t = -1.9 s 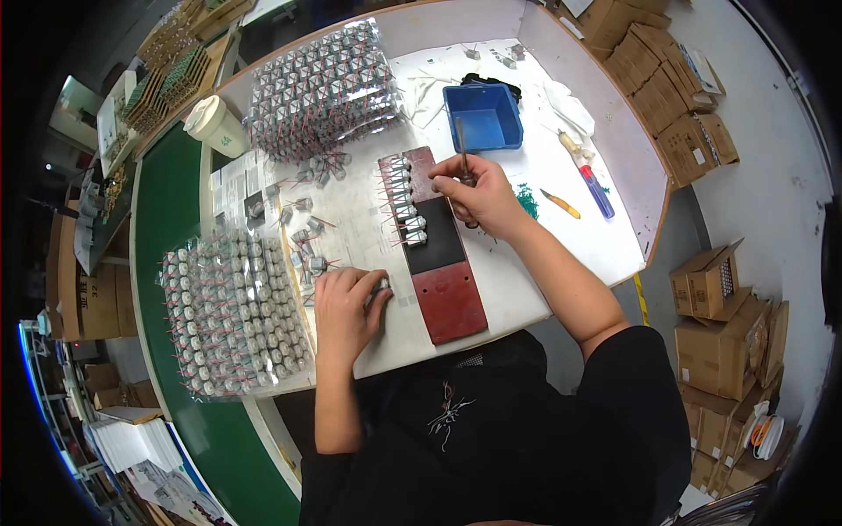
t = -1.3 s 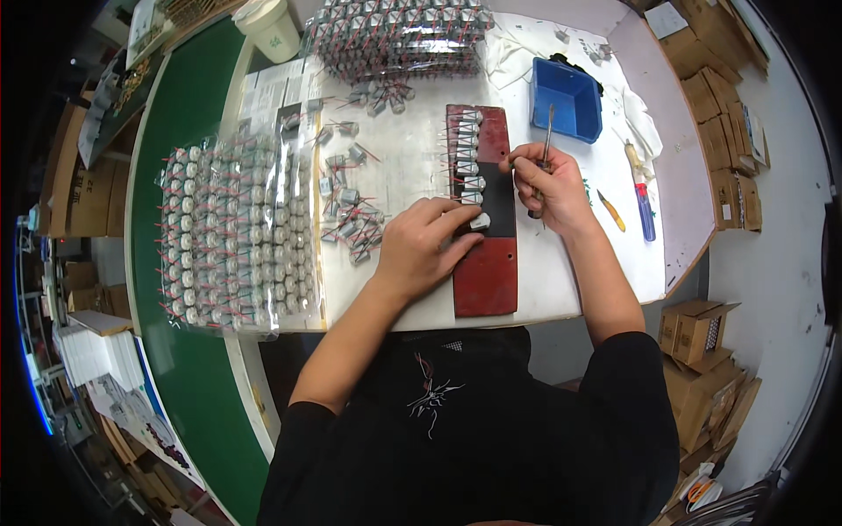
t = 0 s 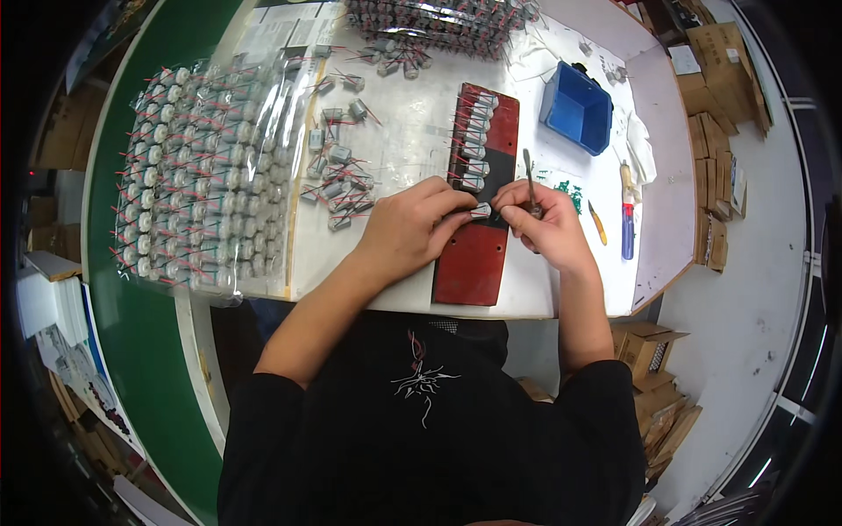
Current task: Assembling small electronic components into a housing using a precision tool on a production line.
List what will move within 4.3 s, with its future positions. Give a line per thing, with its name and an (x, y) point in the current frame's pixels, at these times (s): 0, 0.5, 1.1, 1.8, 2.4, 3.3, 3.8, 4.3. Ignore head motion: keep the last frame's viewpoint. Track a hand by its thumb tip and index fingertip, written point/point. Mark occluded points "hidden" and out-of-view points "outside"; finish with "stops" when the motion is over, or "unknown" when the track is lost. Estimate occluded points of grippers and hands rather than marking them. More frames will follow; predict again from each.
thin metal precision tool: (531, 188) (519, 189) (523, 197) (527, 190) (509, 212) (504, 217) (502, 221) (511, 218)
left hand: (468, 222)/(470, 206) (470, 223)/(475, 207) (472, 223)/(475, 209) (491, 225)/(491, 204) (488, 227)/(489, 212) (486, 226)/(490, 213) (486, 229)/(490, 214) (470, 228)/(481, 208)
right hand: (504, 208)/(503, 208) (492, 208)/(495, 204) (492, 214)/(495, 209) (494, 214)/(505, 213) (505, 213)/(525, 228) (498, 213)/(524, 229) (495, 223)/(521, 239) (510, 224)/(527, 231)

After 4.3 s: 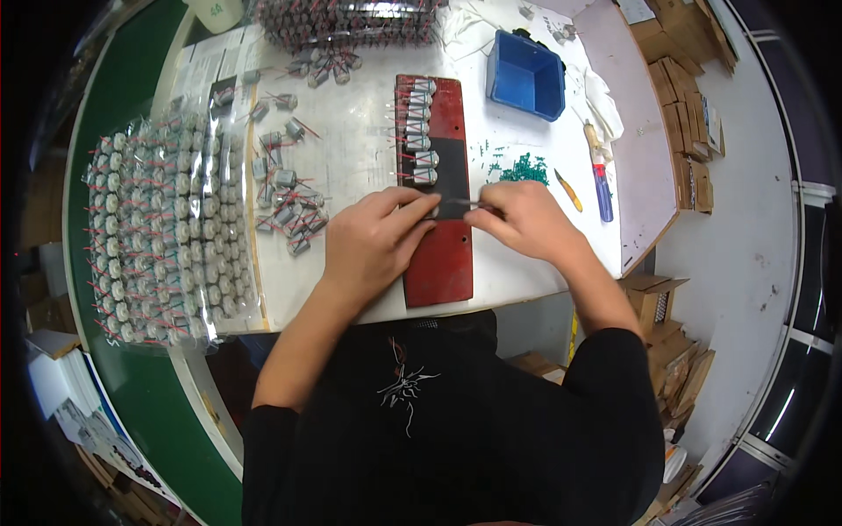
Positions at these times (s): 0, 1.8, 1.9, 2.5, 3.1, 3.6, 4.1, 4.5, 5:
thin metal precision tool: (474, 204) (495, 138) (497, 138) (519, 126) (508, 183) (513, 189) (487, 194) (475, 193) (474, 195)
small silver motor with wires: (433, 210) (428, 192) stops
small silver motor with wires: hidden hidden (353, 236) (408, 232) hidden hidden (441, 228) stops
left hand: (430, 225)/(436, 203) (359, 244)/(358, 206) (353, 248)/(350, 217) (397, 249)/(401, 229) (447, 230)/(441, 216) (446, 234)/(442, 221) (429, 241)/(430, 224) (430, 241)/(428, 224) (444, 240)/(433, 221)
right hand: (472, 211)/(494, 214) (494, 155)/(502, 152) (495, 153)/(502, 149) (491, 141)/(490, 134) (467, 211)/(463, 203) (473, 210)/(470, 204) (458, 220)/(458, 219) (448, 222)/(453, 220) (449, 223)/(455, 219)

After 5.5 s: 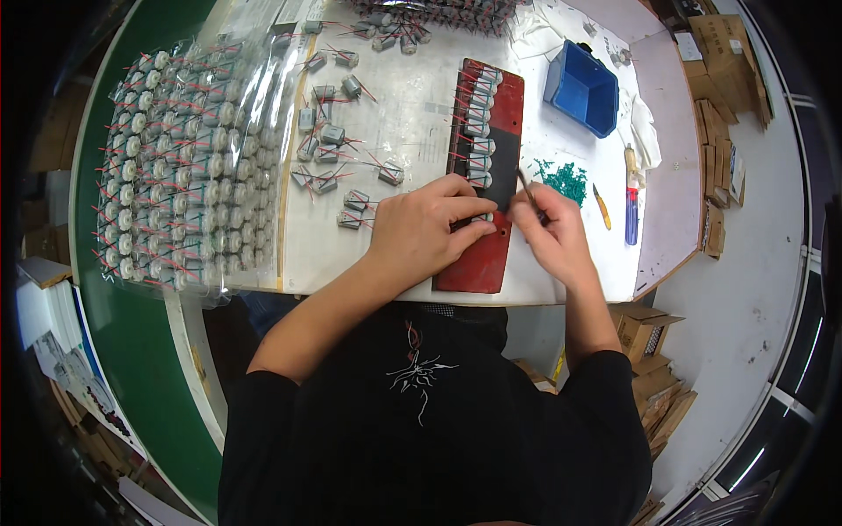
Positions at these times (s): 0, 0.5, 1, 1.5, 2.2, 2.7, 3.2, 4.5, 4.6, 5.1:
thin metal precision tool: (530, 195) (502, 211) (500, 213) (503, 214) (551, 168) (590, 130) (504, 173) (495, 177) (496, 177) (504, 175)
small silver motor with wires: (483, 217) (480, 218) (479, 217) (483, 220) (477, 230) (477, 193) (465, 190) stops
left hand: (489, 228)/(487, 207) (486, 226)/(485, 208) (487, 228)/(484, 209) (489, 229)/(486, 211) (480, 242)/(480, 218) (474, 208)/(472, 186) (453, 133)/(429, 111) (462, 111)/(446, 117) (463, 112)/(447, 118) (462, 117)/(447, 126)
right hand: (507, 213)/(518, 224) (492, 215)/(521, 225) (494, 215)/(523, 224) (496, 217)/(519, 227) (521, 205)/(533, 222) (565, 137)/(548, 151) (474, 210)/(491, 138) stops

